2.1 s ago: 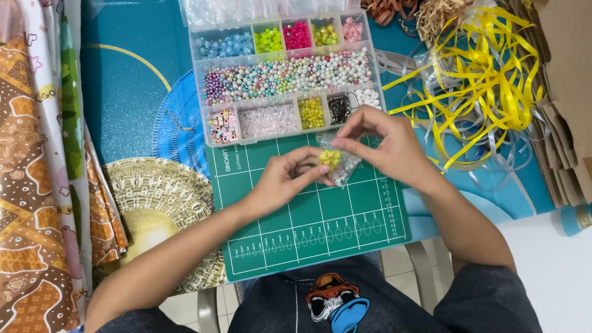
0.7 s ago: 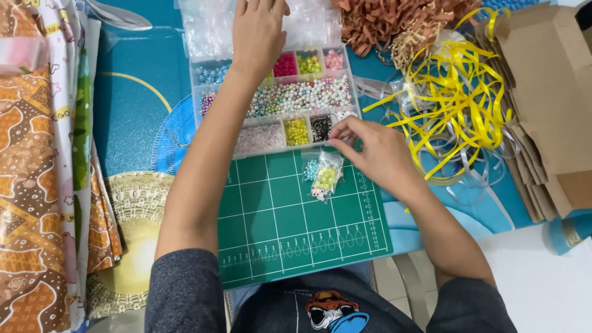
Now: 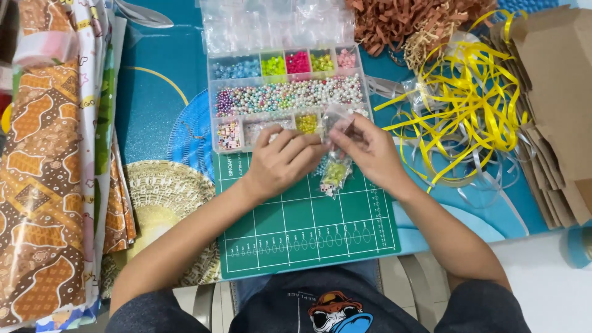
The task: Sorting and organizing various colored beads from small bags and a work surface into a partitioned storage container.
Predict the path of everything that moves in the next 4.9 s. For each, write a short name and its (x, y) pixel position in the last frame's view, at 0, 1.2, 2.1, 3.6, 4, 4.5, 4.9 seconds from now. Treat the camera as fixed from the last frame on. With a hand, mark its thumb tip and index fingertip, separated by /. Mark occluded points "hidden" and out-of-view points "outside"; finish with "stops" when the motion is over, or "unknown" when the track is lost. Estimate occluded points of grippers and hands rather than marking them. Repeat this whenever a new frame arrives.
small clear bag for metal findings: (337, 122) (320, 161) (317, 162) (319, 172) stops
left hand: (320, 148)/(319, 150) (318, 164)/(315, 161) (316, 162)/(315, 162) (313, 168)/(330, 165) (310, 165)/(333, 160) (309, 160)/(331, 158) (312, 165)/(331, 165)
right hand: (334, 134)/(332, 135) (316, 165)/(312, 151) (319, 157)/(316, 153) (320, 160)/(319, 159) (350, 119)/(352, 109) (355, 111)/(358, 109) (331, 147)/(329, 146)

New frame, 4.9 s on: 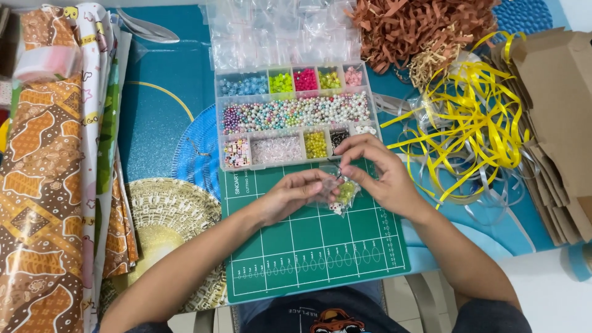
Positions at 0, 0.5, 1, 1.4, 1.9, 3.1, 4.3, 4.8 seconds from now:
small clear bag for metal findings: (327, 187) (325, 189) (325, 190) (322, 189) (318, 188) (335, 177) (317, 187) (317, 187)
left hand: (321, 184)/(339, 183) (319, 182)/(331, 182) (318, 180)/(336, 181) (320, 179)/(337, 180) (315, 175)/(339, 178) (346, 232)/(344, 224) (349, 233)/(348, 227) (344, 235)/(351, 222)
right hand: (341, 166)/(340, 166) (332, 175)/(329, 172) (337, 173)/(330, 169) (334, 179)/(329, 176) (334, 180)/(336, 173) (347, 171)/(343, 160) (365, 161)/(359, 159) (342, 60)/(341, 46)

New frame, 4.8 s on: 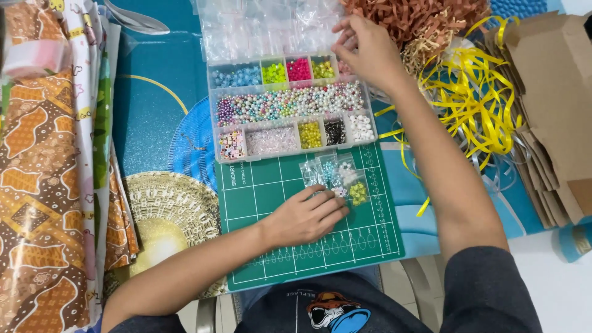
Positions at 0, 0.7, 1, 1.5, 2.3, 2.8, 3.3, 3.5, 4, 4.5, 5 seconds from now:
small clear bag for purple beads: hidden (310, 144) (314, 168) (316, 173) (316, 168) (313, 170) (317, 175) (316, 177) (313, 173) (307, 167) (309, 167)
left hand: (341, 222)/(348, 209) (321, 183)/(291, 110) (330, 204)/(321, 139) (331, 195)/(326, 156) (326, 183)/(322, 163) (323, 182)/(320, 159) (310, 158)/(329, 154) (312, 161)/(331, 159) (310, 158)/(329, 156) (296, 151)/(321, 151) (299, 154)/(323, 152)
right hand: (336, 48)/(335, 34) (329, 144)/(322, 142) (331, 165)/(325, 162) (323, 171)/(313, 168) (322, 176)/(320, 170) (317, 179)/(315, 170) (328, 165)/(320, 171) (328, 167)/(320, 172) (343, 161)/(336, 159) (401, 109)/(410, 105) (390, 119)/(399, 113)

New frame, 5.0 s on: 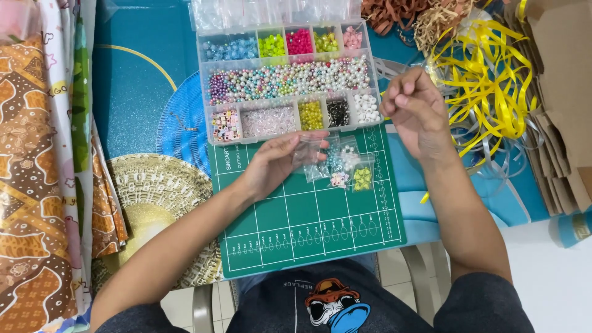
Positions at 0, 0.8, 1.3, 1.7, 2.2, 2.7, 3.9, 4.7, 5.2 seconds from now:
right hand: (399, 99)/(409, 92) (389, 104)/(402, 96) (388, 97)/(399, 96) (360, 105)/(366, 109) (227, 85)/(222, 82) (220, 92)/(216, 90) (305, 120)/(301, 115) (312, 128)/(307, 122) (308, 134)/(302, 122)

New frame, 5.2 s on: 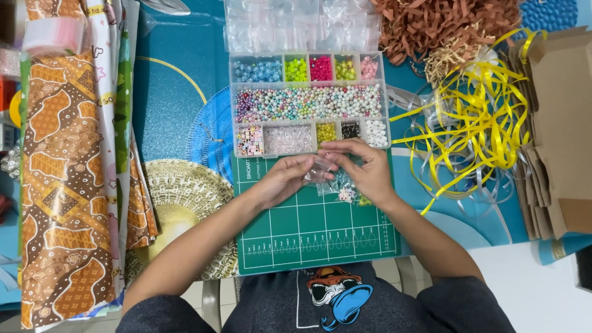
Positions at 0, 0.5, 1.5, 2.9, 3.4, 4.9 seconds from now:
right hand: (327, 157)/(323, 146) (330, 157)/(325, 151) (328, 160)/(322, 146) (252, 109)/(242, 102) (247, 113)/(243, 105) (329, 156)/(325, 147)

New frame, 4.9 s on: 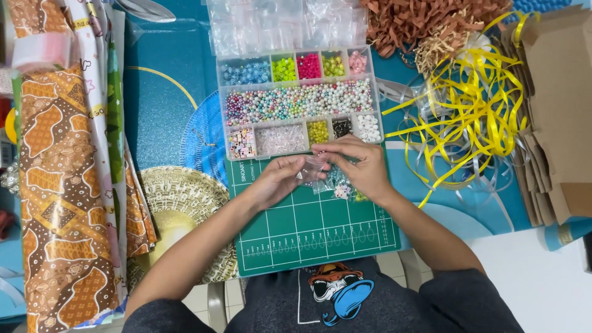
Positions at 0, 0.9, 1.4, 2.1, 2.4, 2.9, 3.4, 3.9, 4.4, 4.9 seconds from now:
right hand: (319, 154)/(314, 146) (320, 159)/(313, 151) (320, 159)/(312, 151) (321, 153)/(306, 147) (277, 119)/(263, 113) (241, 114)/(233, 105) (234, 101)/(234, 102) (234, 109)/(231, 105) (288, 113)/(286, 103) (322, 153)/(319, 144)

